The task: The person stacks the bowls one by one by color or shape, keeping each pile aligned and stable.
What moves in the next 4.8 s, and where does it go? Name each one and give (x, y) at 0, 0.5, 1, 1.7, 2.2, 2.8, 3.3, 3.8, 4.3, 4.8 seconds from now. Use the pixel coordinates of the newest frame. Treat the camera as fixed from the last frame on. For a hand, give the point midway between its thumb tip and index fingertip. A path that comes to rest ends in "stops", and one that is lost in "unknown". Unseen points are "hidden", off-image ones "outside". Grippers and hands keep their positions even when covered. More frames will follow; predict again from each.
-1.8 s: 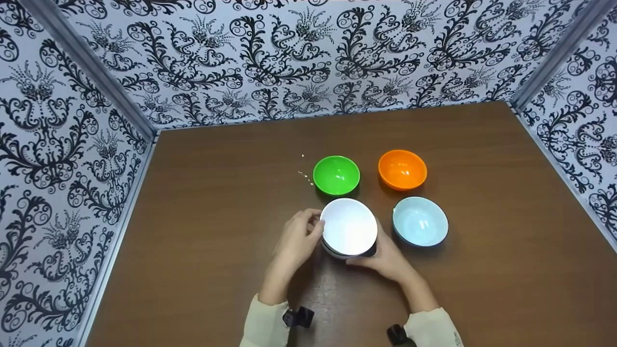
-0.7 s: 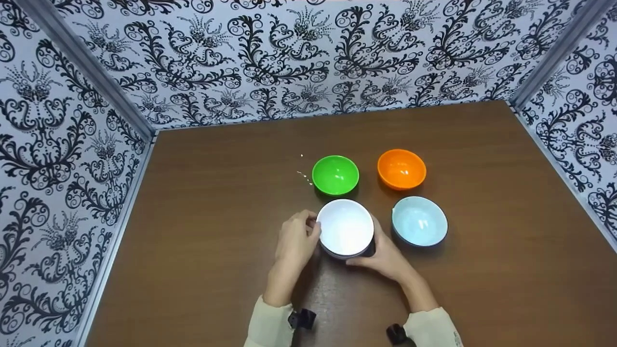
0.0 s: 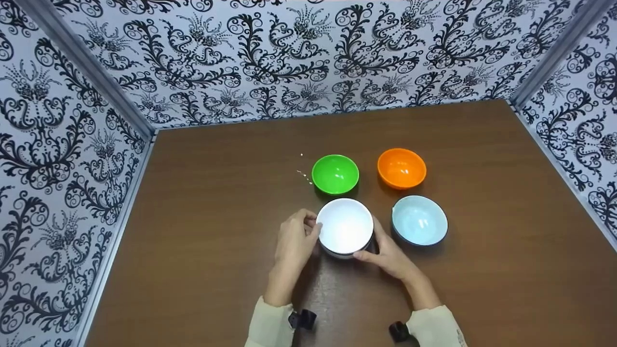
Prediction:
left hand: (320, 224) (320, 225) (320, 224) (320, 223) (309, 210) (304, 195) (307, 194) (311, 189) (316, 187) (320, 185)
right hand: (362, 232) (372, 223) stops

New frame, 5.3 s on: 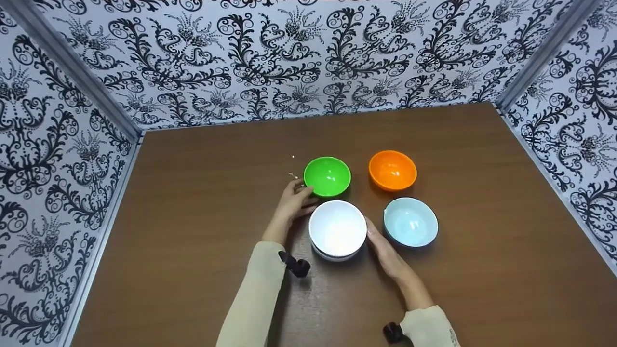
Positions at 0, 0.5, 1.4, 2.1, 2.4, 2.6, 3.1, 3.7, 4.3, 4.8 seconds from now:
green bowl: (327, 177) (327, 177) (328, 176) (327, 178) (328, 179) (328, 180) (325, 180) (322, 179) (316, 173) (315, 173)
left hand: (311, 186) (312, 186) (314, 186) (313, 188) (313, 189) (312, 190) (309, 191) (306, 190) (300, 185) (298, 185)

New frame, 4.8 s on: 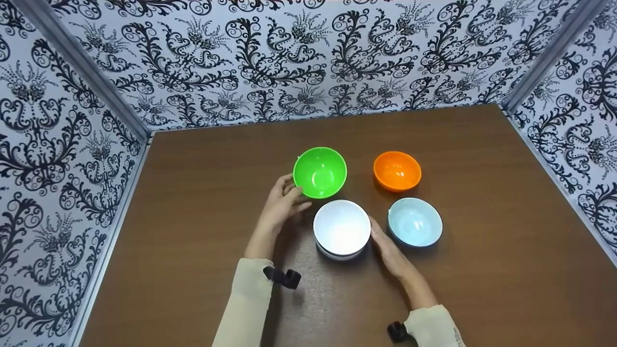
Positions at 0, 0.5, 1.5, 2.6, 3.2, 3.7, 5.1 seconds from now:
green bowl: (320, 173) (322, 179) (325, 189) (337, 202) (342, 212) (342, 217) (342, 225)
left hand: (303, 184) (303, 190) (306, 198) (314, 207) (319, 210) (319, 214) (315, 222)

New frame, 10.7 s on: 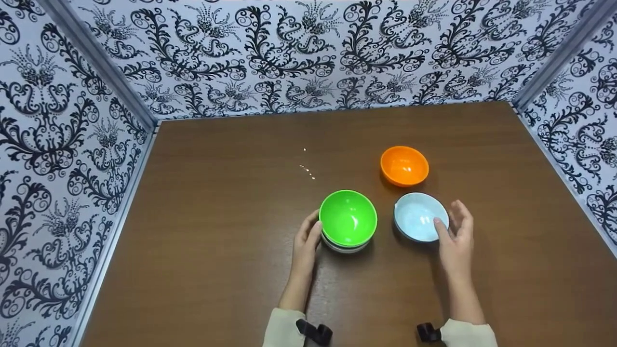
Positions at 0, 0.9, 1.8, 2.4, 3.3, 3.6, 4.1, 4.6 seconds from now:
right hand: (450, 212) (444, 225) (446, 229) (445, 230) (445, 230) (442, 231) (442, 229) (440, 224)

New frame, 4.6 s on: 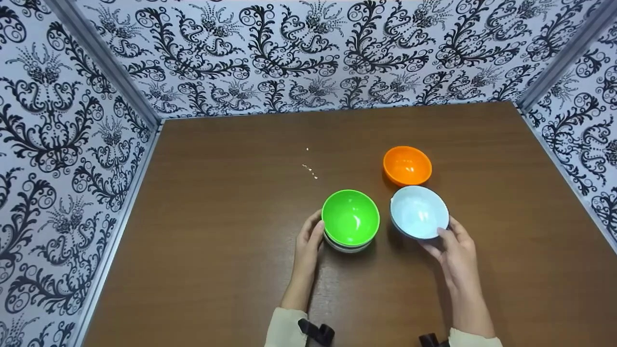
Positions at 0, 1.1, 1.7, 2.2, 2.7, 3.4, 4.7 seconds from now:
light blue bowl: (419, 212) (401, 203) (377, 205) (363, 209) (357, 215) stops
right hand: (443, 224) (426, 211) (404, 209) (390, 210) (383, 211) (383, 216) (369, 224)

